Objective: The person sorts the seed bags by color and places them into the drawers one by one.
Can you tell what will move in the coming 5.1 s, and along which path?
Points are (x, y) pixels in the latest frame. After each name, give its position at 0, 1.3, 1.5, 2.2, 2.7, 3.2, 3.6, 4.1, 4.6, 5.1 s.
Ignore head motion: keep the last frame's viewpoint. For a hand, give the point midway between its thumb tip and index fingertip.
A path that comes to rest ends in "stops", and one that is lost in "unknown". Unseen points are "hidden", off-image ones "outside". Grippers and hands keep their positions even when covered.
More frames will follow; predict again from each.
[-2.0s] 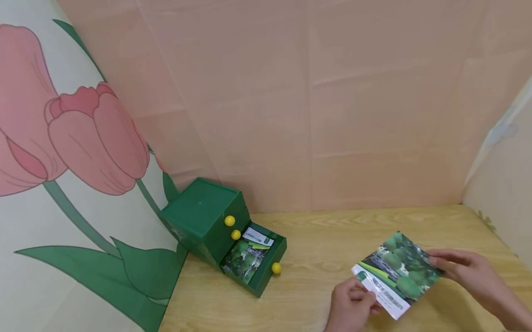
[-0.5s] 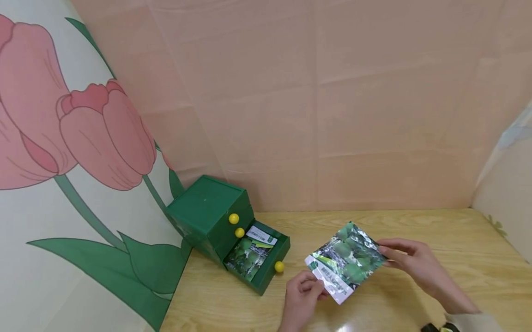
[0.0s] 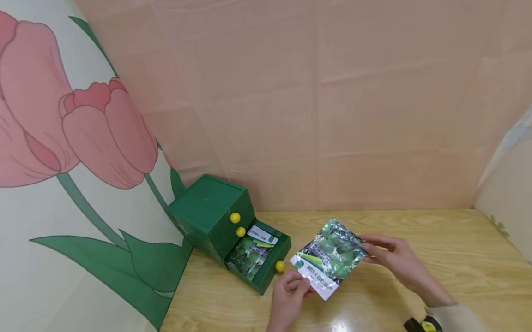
green seed bag: (330, 258) (294, 247) (290, 247) (277, 246) (269, 246) (261, 249) (260, 250) (258, 250) (258, 250) (259, 258)
left hand: (319, 281) (286, 270) (282, 270) (270, 269) (263, 270) (256, 270) stops
right hand: (372, 243) (336, 230) (333, 230) (316, 227) (306, 228) (297, 230) stops

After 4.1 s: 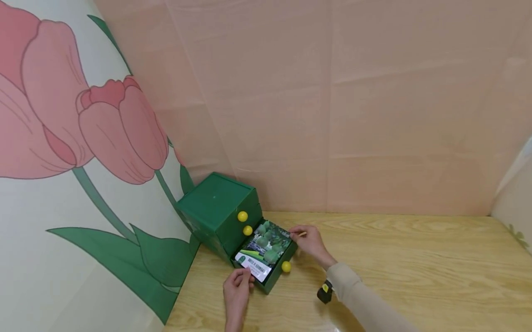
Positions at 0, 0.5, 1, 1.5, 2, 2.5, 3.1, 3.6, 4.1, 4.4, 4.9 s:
green seed bag: (264, 250) (265, 249) (266, 266) stops
green drawer with yellow knob: (274, 265) (274, 265) (274, 265) (274, 265) (274, 265) (274, 265) (270, 263) (282, 275) (280, 271) (282, 268) (282, 266)
left hand: (259, 270) (260, 271) (259, 271) (251, 264) (225, 245) (224, 229) (227, 230) (231, 234) (231, 233) unknown
right hand: (300, 234) (300, 234) (301, 234) (306, 236) (303, 248) (296, 264) (295, 267) (296, 266) (292, 264) stops

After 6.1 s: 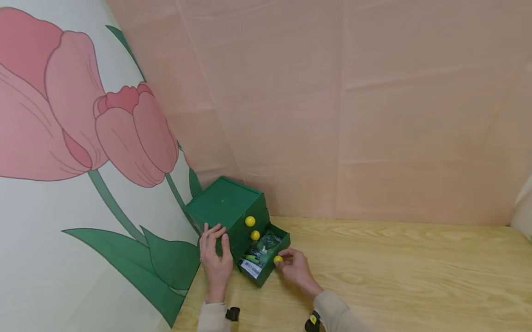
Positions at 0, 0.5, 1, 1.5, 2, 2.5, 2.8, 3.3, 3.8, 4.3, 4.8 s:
green drawer with yellow knob: (266, 256) (265, 255) (264, 254) (262, 252) (261, 251) (260, 250) (258, 249) (257, 248) stops
right hand: (287, 261) (284, 258) (281, 256) (278, 254) (277, 253) (273, 251) (272, 250) (270, 248) stops

